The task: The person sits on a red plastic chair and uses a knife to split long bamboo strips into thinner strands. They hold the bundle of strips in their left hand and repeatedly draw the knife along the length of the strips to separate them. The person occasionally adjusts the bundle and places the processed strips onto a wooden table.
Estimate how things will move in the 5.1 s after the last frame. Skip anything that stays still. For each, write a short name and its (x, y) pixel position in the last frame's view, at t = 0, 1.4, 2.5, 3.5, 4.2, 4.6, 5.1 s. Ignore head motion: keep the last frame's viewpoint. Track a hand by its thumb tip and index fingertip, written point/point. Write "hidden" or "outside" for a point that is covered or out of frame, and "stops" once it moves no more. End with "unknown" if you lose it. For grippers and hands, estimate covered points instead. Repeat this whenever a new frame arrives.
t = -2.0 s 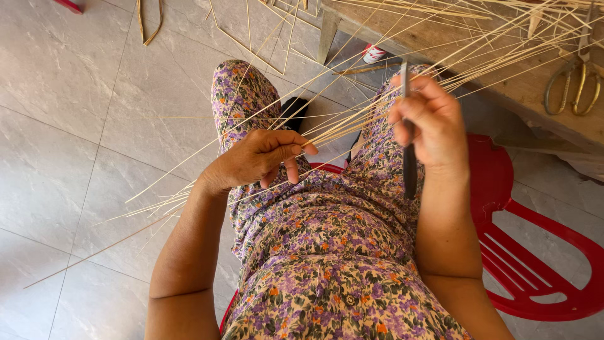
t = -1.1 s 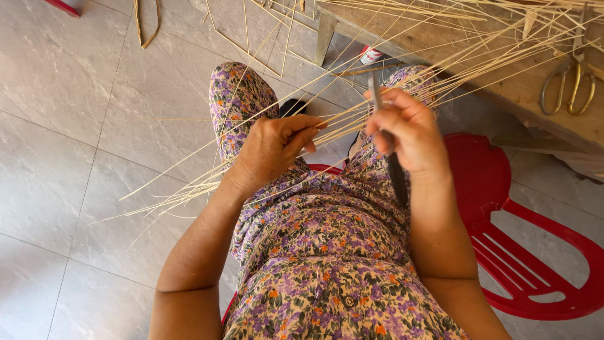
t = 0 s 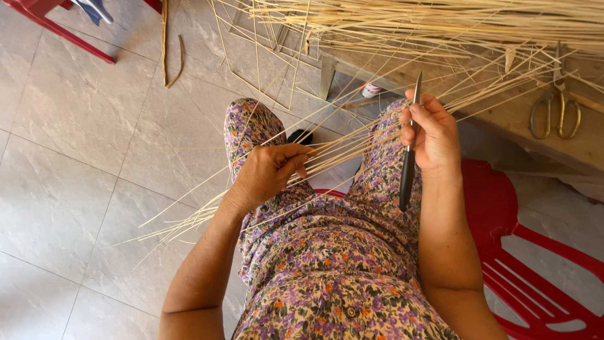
black-handled knife: (412, 144) (363, 173) (348, 184) (370, 166) (397, 156) (412, 164) (414, 163)
bundle of thin bamboo strips: (319, 157) (313, 165) (315, 171) (321, 167) (320, 166) (325, 167) (337, 155)
left hand: (301, 155)/(313, 147) (306, 156)/(312, 151) (308, 164)/(315, 172) (315, 159)/(325, 162) (298, 160)/(311, 167) (269, 132)/(272, 136) (320, 147)/(322, 139)
right hand: (414, 104)/(410, 92) (350, 146)/(343, 130) (328, 165)/(319, 150) (357, 142)/(353, 122) (391, 127)/(404, 99) (416, 131)/(423, 109) (424, 128)/(423, 114)

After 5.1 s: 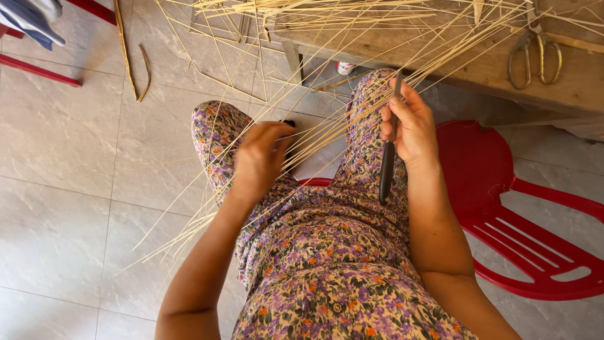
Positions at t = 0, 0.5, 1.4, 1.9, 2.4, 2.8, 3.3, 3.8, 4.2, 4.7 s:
black-handled knife: (391, 137) (399, 127) (390, 131) (388, 133) (448, 103) (498, 81) (396, 133) (380, 138) (390, 130) (371, 140)
bundle of thin bamboo strips: (310, 144) (323, 130) (316, 140) (316, 147) (310, 152) (309, 151) (309, 148) stops
left hand: (288, 139)/(289, 131) (349, 108)/(344, 105) (307, 139)/(311, 139) (303, 153)/(309, 146) (287, 168)/(291, 158) (288, 164)/(293, 156) (293, 156)/(297, 148) (294, 149)/(300, 143) (298, 145)/(303, 138) (301, 142)/(305, 140)
right hand: (395, 98)/(392, 84) (398, 92)/(398, 74) (377, 108)/(364, 90) (376, 109)/(365, 89) (446, 65)/(435, 43) (512, 40)/(511, 11) (384, 101)/(369, 81) (367, 111)/(354, 87) (379, 106)/(367, 73) (356, 119)/(342, 94)

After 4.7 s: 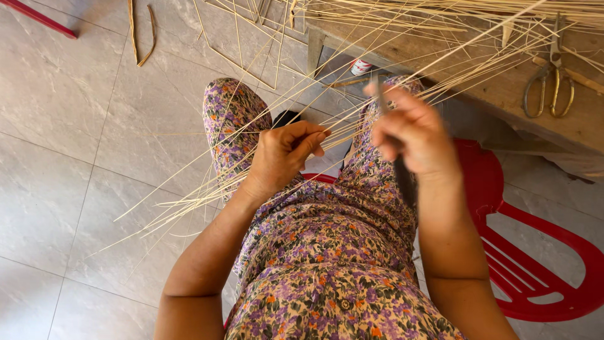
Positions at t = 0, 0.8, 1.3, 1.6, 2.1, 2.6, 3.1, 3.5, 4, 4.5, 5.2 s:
black-handled knife: (394, 142) (403, 131) (404, 129) (389, 142) (407, 125) (412, 120) (404, 129) (390, 131) (383, 139) (377, 140) (383, 143)
left hand: (322, 134)/(325, 132) (315, 133)/(319, 129) (309, 134)/(313, 131) (318, 130)/(323, 129) (325, 128)/(332, 130) (316, 136)/(322, 135) (311, 134)/(315, 135) (324, 141)/(327, 120) (337, 133)/(345, 120) (336, 138)/(345, 125) (326, 140)/(335, 133)
right hand: (383, 118)/(371, 91) (396, 103)/(385, 77) (398, 95)/(387, 76) (381, 120)/(369, 88) (402, 98)/(390, 76) (406, 88)/(396, 68) (399, 105)/(390, 79) (378, 107)/(370, 92) (370, 121)/(365, 100) (366, 117)/(369, 106) (372, 120)/(368, 96)

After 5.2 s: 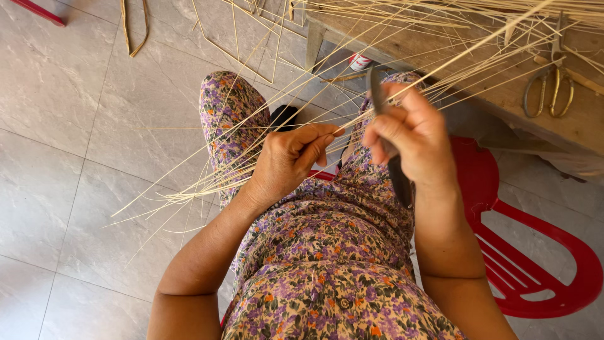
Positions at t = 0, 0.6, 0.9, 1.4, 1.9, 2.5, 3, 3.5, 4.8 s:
black-handled knife: (388, 142) (382, 141) (411, 124) (434, 119) (443, 111) (502, 83) (395, 137) (370, 146) (401, 127)
bundle of thin bamboo strips: (335, 135) (335, 137) (334, 136) (333, 140) (338, 134) (332, 134) (336, 133) (322, 137) (316, 138)
left hand: (330, 137)/(339, 130) (331, 139)/(341, 131) (328, 142)/(337, 138) (321, 142)/(330, 138) (326, 135)/(335, 128) (317, 138)/(324, 131) (348, 129)/(353, 120) (325, 124)/(329, 121) (307, 131)/(309, 131)
right hand: (378, 118)/(374, 93) (372, 118)/(371, 104) (409, 97)/(408, 82) (437, 85)/(431, 75) (448, 73)/(441, 64) (524, 37)/(520, 32) (387, 117)/(374, 94) (356, 126)/(344, 101) (393, 98)/(383, 81)

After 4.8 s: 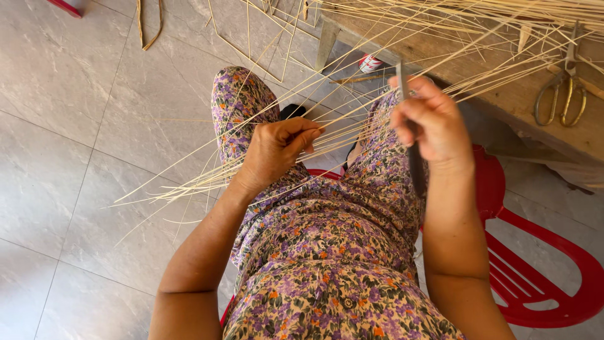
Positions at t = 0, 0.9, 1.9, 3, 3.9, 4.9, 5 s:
black-handled knife: (411, 130) (371, 151) (371, 152) (391, 134) (395, 125) (390, 121) (370, 142)
bundle of thin bamboo strips: (325, 138) (329, 138) (330, 135) (321, 138) (309, 141) stops
left hand: (316, 131)/(318, 131) (333, 126)/(333, 118) (327, 130)/(328, 128) (318, 127)/(318, 119) (298, 123)/(297, 116) (296, 123)/(297, 119) (296, 127)/(301, 130)
right hand: (403, 101)/(394, 83) (361, 128)/(348, 109) (358, 131)/(347, 109) (378, 102)/(369, 88) (385, 94)/(377, 73) (387, 87)/(378, 66) (358, 113)/(348, 87)

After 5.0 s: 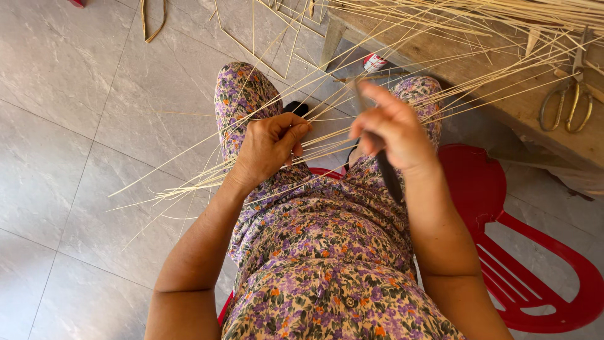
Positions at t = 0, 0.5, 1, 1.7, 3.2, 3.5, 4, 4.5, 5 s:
black-handled knife: (377, 144) (387, 129) (399, 136) (404, 165) (465, 125) (506, 121) (438, 142) (495, 118) (466, 151)
bundle of thin bamboo strips: (315, 142) (310, 149) (322, 145) (340, 132) (337, 141) (331, 142) (331, 139) (328, 139) (336, 133)
left hand: (304, 127)/(308, 130) (283, 149)/(288, 153) (249, 118)/(256, 117) (348, 132)/(344, 125) (328, 144)/(330, 141) (320, 142)/(322, 139) (318, 134)/(321, 129) (314, 133)/(316, 130) (332, 125)/(340, 119)
right hand: (366, 114)/(357, 88) (382, 96)/(374, 80) (397, 105)/(389, 84) (399, 139)/(389, 122) (472, 91)/(469, 77) (526, 84)/(526, 73) (429, 119)/(464, 61) (501, 85)/(526, 50) (477, 122)/(488, 94)

